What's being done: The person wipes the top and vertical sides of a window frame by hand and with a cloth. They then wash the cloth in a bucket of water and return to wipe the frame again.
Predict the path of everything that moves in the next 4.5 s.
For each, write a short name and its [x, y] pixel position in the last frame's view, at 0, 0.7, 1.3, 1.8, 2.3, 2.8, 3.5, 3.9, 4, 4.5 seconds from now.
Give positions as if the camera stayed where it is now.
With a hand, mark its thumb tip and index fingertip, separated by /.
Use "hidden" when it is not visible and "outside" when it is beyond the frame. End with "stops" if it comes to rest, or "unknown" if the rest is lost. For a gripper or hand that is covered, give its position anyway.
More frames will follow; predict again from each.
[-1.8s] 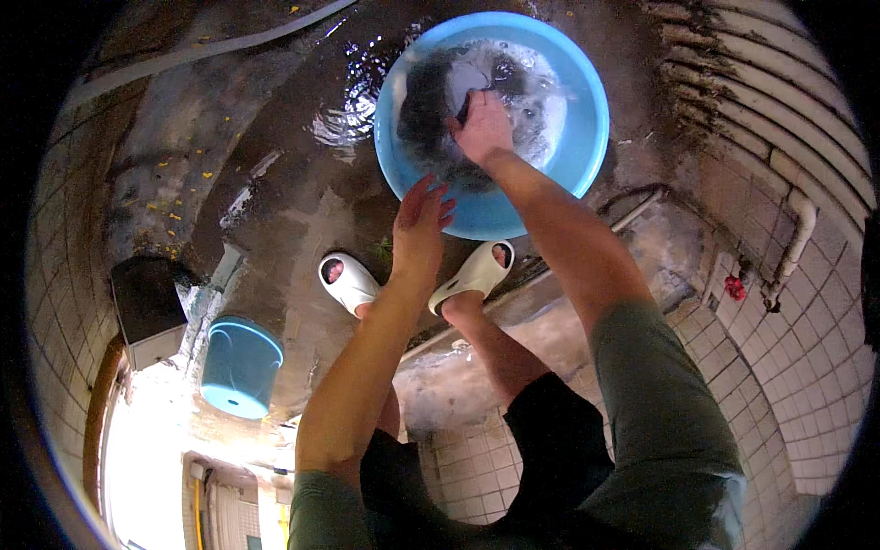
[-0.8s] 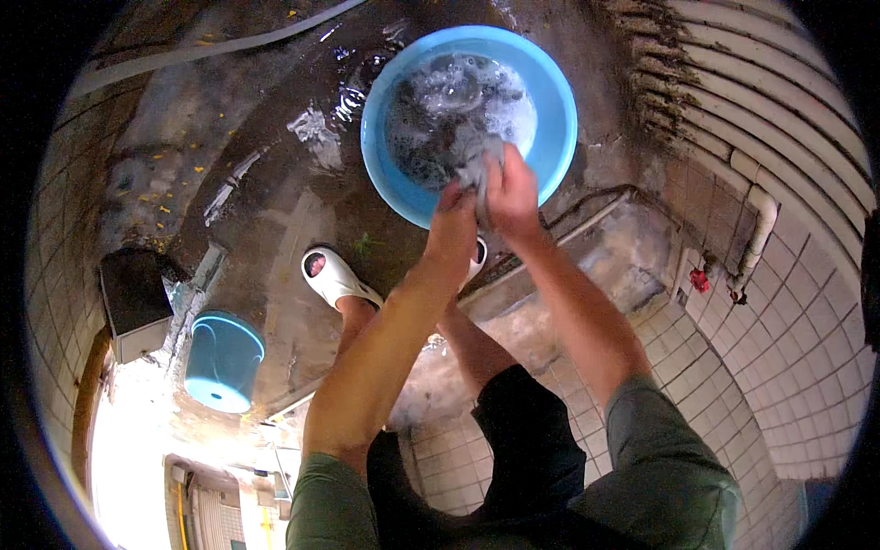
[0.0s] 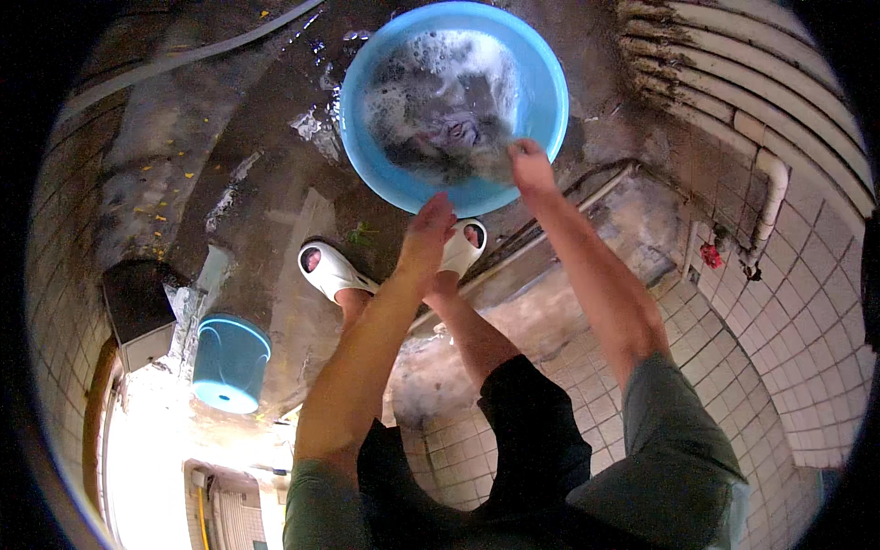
gray cleaning cloth: [488, 155] [476, 163] [472, 184] [456, 169] [468, 188] [472, 194] [467, 212] [454, 199] [485, 199] [486, 225]
left hand: [455, 198]/[456, 189] [465, 133]/[470, 134] [440, 150]/[445, 137] [431, 135]/[443, 135] [438, 141]/[445, 138] [427, 149]/[444, 125] [447, 152]/[471, 147] [455, 161]/[467, 159] [466, 156]/[471, 159] [477, 183]/[508, 164]
right hand: [522, 145]/[520, 144] [482, 212]/[490, 172] [471, 205]/[474, 178] [460, 139]/[463, 147] [475, 181]/[475, 147] [456, 176]/[454, 171] [463, 181]/[470, 141] [470, 179]/[456, 152] [497, 173]/[477, 153] [482, 225]/[481, 171]

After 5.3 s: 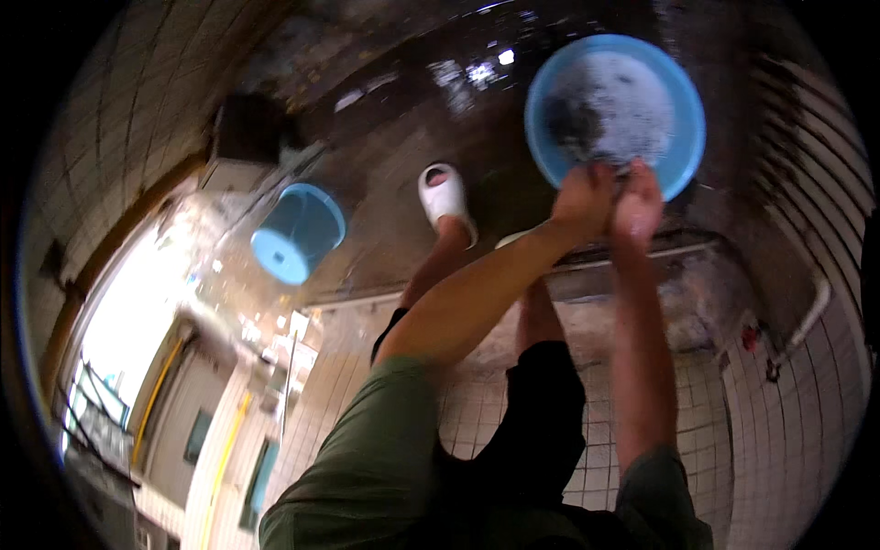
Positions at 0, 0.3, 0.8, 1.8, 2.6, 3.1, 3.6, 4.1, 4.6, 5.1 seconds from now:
gray cleaning cloth: [616, 186] [612, 192] [625, 227] [656, 374] hidden hidden outside hidden [125, 510] hidden
left hand: [611, 171]/[601, 171] [607, 157]/[614, 143] [563, 161]/[588, 168] [590, 451]/[677, 395] unknown
right hand: [638, 159]/[622, 164] [644, 167]/[628, 163] [584, 197]/[591, 181] [691, 341]/[666, 287] unknown

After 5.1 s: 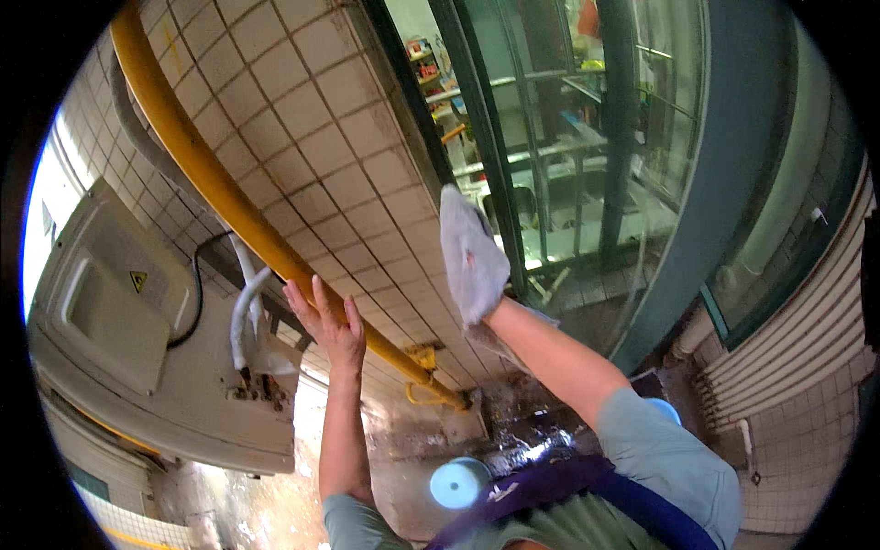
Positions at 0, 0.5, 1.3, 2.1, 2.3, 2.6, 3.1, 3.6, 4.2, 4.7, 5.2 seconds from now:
gray cleaning cloth: [474, 268] [408, 91] [388, 4] outside outside outside outside outside outside outside outside
left hand: [347, 297]/[319, 276] [331, 294]/[309, 276] [347, 294]/[320, 274] [354, 294]/[329, 272] [350, 295]/[332, 273] stops
right hand: [475, 225]/[451, 201] [388, 60]/[388, 54] outside outside outside outside outside outside outside outside outside

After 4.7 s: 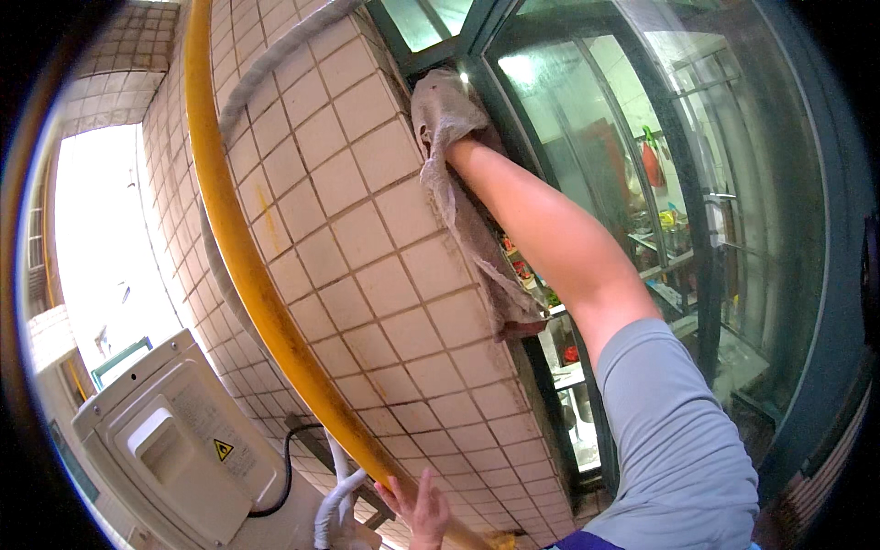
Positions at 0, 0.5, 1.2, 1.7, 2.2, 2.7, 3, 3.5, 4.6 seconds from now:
gray cleaning cloth: [444, 154] [453, 157] [456, 159] [456, 155] [464, 157] [467, 157] [483, 195] [452, 161] [439, 159]
right hand: [429, 95]/[433, 98] [434, 102]/[437, 101] [422, 94]/[428, 93] [440, 112]/[446, 110] [439, 113]/[445, 112] [436, 110]/[440, 106] [437, 136]/[440, 136] [424, 112]/[425, 108] [414, 108]/[414, 106]

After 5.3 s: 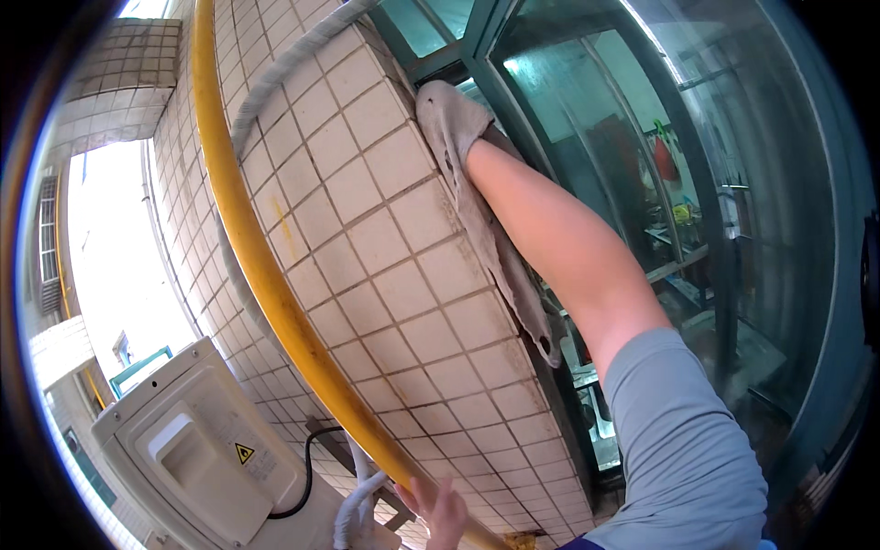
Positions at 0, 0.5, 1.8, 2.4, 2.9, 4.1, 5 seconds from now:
gray cleaning cloth: [457, 162] [500, 240] [577, 418] [499, 244] [572, 393] [472, 186] [468, 151]
right hand: [425, 106]/[428, 114] [474, 187]/[471, 191] [527, 364]/[528, 355] [458, 196]/[463, 193] [528, 346]/[530, 343] [440, 137]/[444, 136] [434, 102]/[439, 101]

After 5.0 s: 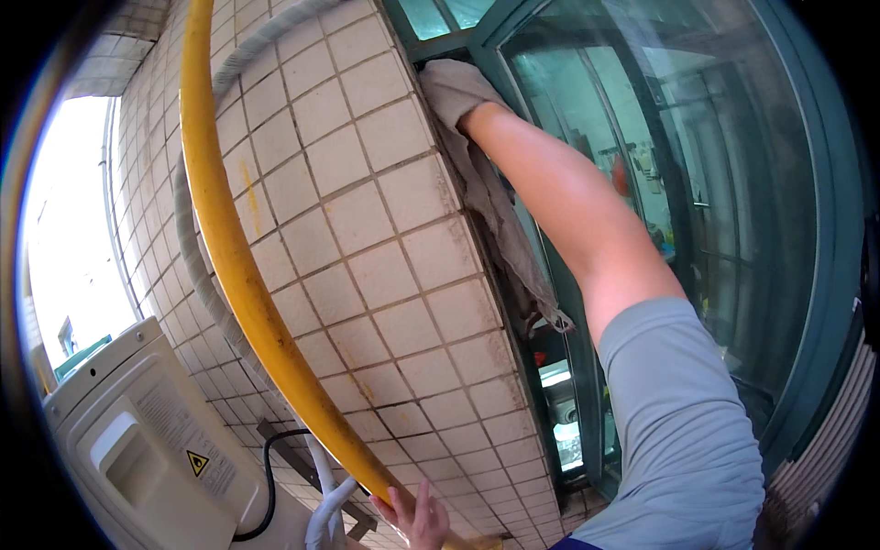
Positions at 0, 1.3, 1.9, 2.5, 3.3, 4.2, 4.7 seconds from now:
gray cleaning cloth: [461, 137] [466, 133] [508, 248] [558, 419] [532, 340] [463, 163] [463, 130]
right hand: [436, 84]/[439, 84] [453, 100]/[445, 95] [480, 212]/[481, 200] [539, 392]/[532, 382] [519, 301]/[514, 290] [434, 94]/[435, 94] [437, 85]/[440, 81]

